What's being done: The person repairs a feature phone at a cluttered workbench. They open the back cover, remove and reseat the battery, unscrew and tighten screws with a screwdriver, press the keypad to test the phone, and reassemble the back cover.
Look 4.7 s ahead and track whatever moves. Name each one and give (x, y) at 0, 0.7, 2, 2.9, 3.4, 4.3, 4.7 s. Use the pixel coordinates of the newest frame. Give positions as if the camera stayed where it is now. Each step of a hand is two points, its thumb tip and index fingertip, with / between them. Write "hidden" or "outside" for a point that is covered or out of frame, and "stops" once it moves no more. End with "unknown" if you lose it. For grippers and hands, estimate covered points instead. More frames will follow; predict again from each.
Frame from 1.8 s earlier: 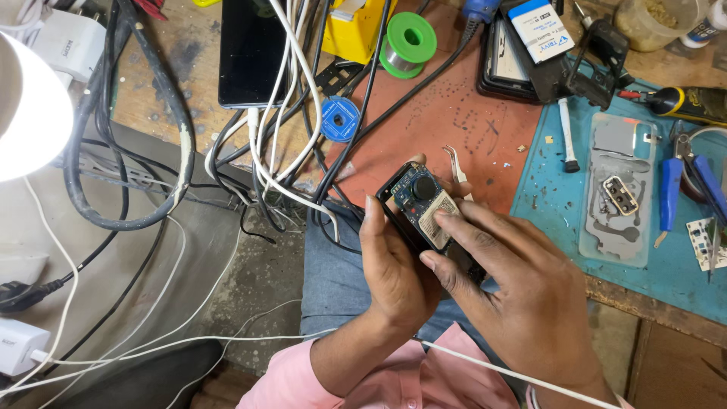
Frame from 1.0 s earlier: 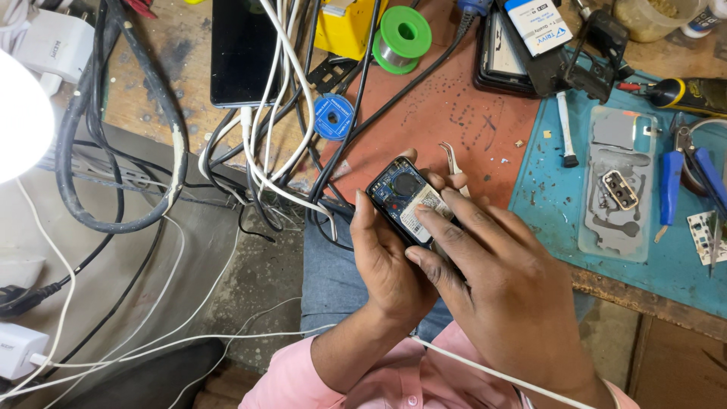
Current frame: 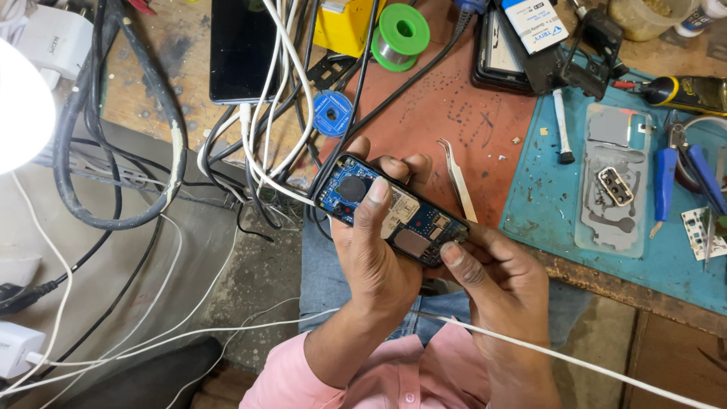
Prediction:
black feature phone: (392, 210) (443, 222) (480, 233) (406, 215) (400, 232) (445, 227) (436, 199)
left hand: (381, 186)/(360, 145) (415, 229)/(402, 203) (443, 260)/(453, 221) (434, 239)/(426, 215) (430, 237)/(420, 207) (303, 231)/(431, 228) (382, 195)/(428, 190)
right hand: (451, 249)/(445, 226) (492, 242)/(502, 197) (500, 231)/(510, 204) (463, 251)/(470, 214) (473, 251)/(476, 222) (517, 211)/(539, 164) (586, 104)/(609, 65)

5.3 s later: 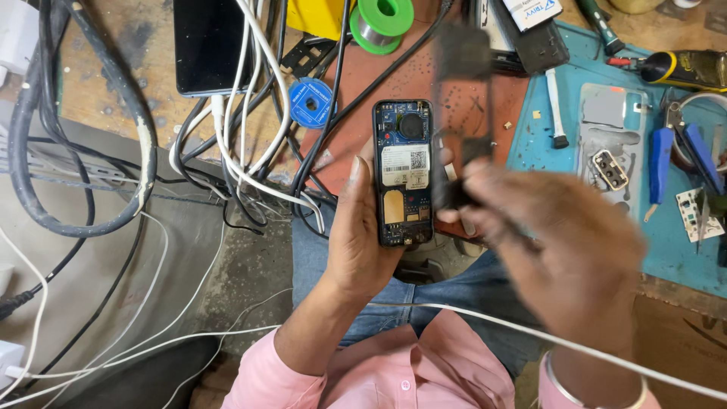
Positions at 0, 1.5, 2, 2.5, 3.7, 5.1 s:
black feature phone: (403, 173) (420, 197) (449, 174) (397, 159) (486, 216) (374, 162)
black phone housing frame: (463, 116) (419, 198) (451, 178) (398, 161) (490, 222) (375, 162)
left hand: (354, 164)/(410, 136) (394, 192)/(425, 155) (426, 190)/(425, 151) (324, 175)/(326, 136) (460, 263)/(451, 182) (401, 192)/(318, 127)
right hand: (477, 214)/(489, 183) (406, 276)/(476, 113) (471, 199)/(486, 161) (455, 195)/(455, 164) (514, 241)/(525, 201) (578, 79)/(601, 48)

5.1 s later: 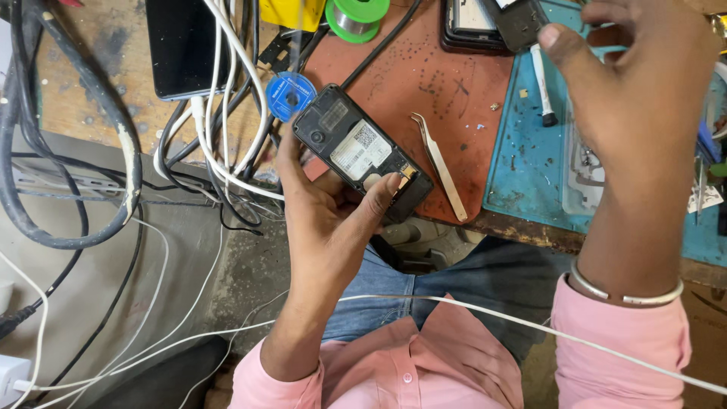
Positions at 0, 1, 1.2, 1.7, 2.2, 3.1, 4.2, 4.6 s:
black feature phone: (362, 153) (387, 135) (386, 135) (394, 146) (395, 151) (398, 152) (389, 157) (390, 166)
black phone housing frame: (362, 153) (387, 135) (386, 135) (394, 146) (395, 151) (398, 152) (389, 157) (390, 166)
blue and white battery: (507, 2) outside outside (473, 148) (441, 163) (432, 164) (380, 177) (388, 193)
left hand: (391, 182)/(304, 123) (352, 149)/(379, 95) (336, 146)/(380, 96) (342, 146)/(389, 107) (323, 144)/(387, 113) (318, 145)/(393, 116) (344, 149)/(390, 124) (366, 154)/(393, 132)
right hand: (564, 55)/(586, 21) outside (579, 33)/(592, 28) (480, 174)/(523, 126) (473, 165)/(510, 113) (463, 170)/(455, 158) (384, 187)/(386, 136) (399, 188)/(431, 125)

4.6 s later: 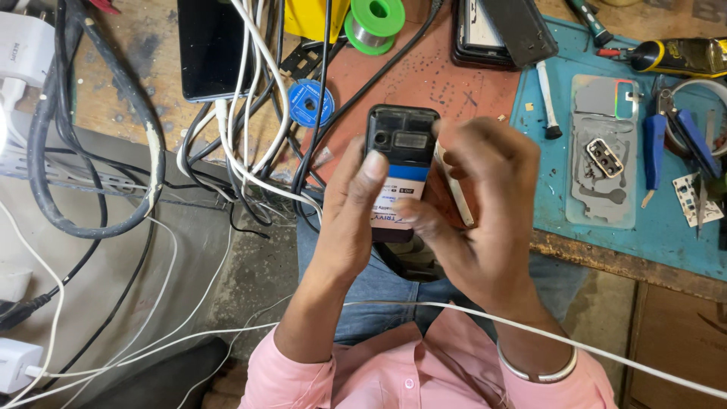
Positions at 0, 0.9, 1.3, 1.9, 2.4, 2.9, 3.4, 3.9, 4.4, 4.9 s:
black feature phone: (400, 173) (382, 156) (377, 165) (366, 174) (406, 194) (416, 201) stops
black phone housing frame: (400, 173) (382, 156) (377, 165) (366, 174) (406, 194) (416, 201) stops
blue and white battery: (399, 195) (390, 173) (381, 177) (374, 190) (413, 208) (423, 215) stops
green precision screwdriver: (591, 20) (591, 20) (591, 26) hidden hidden (495, 62) (453, 81) (499, 60) (552, 110) (522, 120)
left hand: (377, 159)/(403, 140) (357, 160)/(361, 108) (364, 151)/(351, 103) (340, 151)/(342, 95) (344, 138)/(386, 127) (366, 146)/(410, 127) (368, 142)/(407, 120) (368, 143)/(416, 138) stops
right hand: (409, 192)/(441, 132) (578, 115)/(589, 98) (610, 22)/(619, 23) (619, 15)/(622, 24) (553, 54)/(566, 39) (458, 120)/(506, 107) (425, 126)/(471, 104) (530, 89)/(519, 90) (552, 147)/(601, 106) (502, 150)/(645, 96)

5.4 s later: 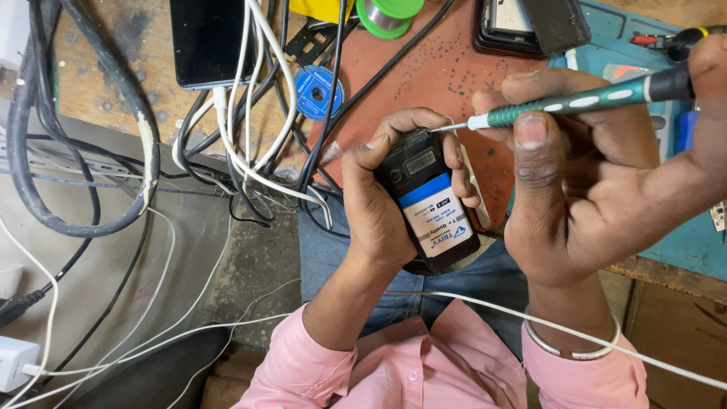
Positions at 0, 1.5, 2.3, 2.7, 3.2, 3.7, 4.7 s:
green precision screwdriver: (568, 102) (504, 58) (493, 60) outside outside outside outside
black phone back cover: (558, 23) (558, 23) (558, 23) (558, 23) (558, 4) (550, 2) outside
left hand: (377, 135)/(435, 133) (374, 124)/(430, 123) (373, 124)/(431, 120) (377, 118)/(434, 120) (377, 121)/(432, 120) stops
right hand: (532, 123)/(704, 69) (449, 101)/outside (442, 98)/(564, 19) outside (601, 16)/(585, 1) (596, 10)/outside (567, 21)/outside

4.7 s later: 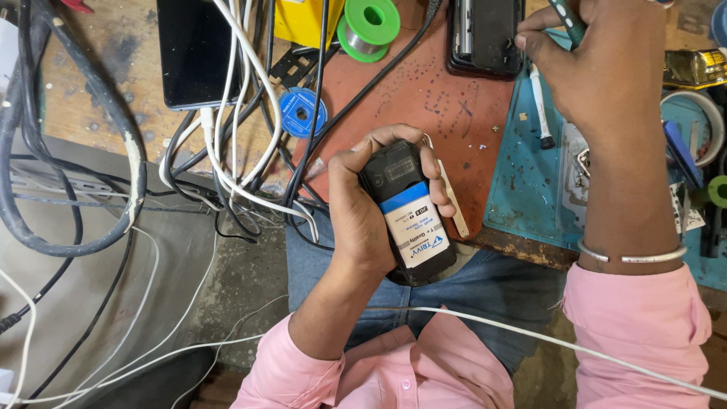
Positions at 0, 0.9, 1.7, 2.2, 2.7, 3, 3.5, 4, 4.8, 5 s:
green precision screwdriver: (568, 19) (539, 16) (522, 29) (539, 11) (579, 4) (459, 100) (434, 126) (457, 111) (506, 109) (503, 121)
left hand: (362, 141)/(416, 139) (352, 144)/(413, 137) (354, 148)/(410, 138) (359, 147)/(400, 133) (361, 147)/(403, 140) (379, 131)/(421, 126) (377, 133)/(430, 131) (380, 131)/(434, 126) (375, 131)/(427, 133) (375, 133)/(423, 135)
right hand: (533, 46)/(542, 10) (528, 42)/(546, 15) (517, 42)/(542, 18) (520, 21)/(538, 7) (538, 27)/outside (430, 109)/(452, 43) (404, 130)/(428, 57) (429, 119)/(446, 61) (452, 136)/(572, 95) (448, 130)/(582, 83)

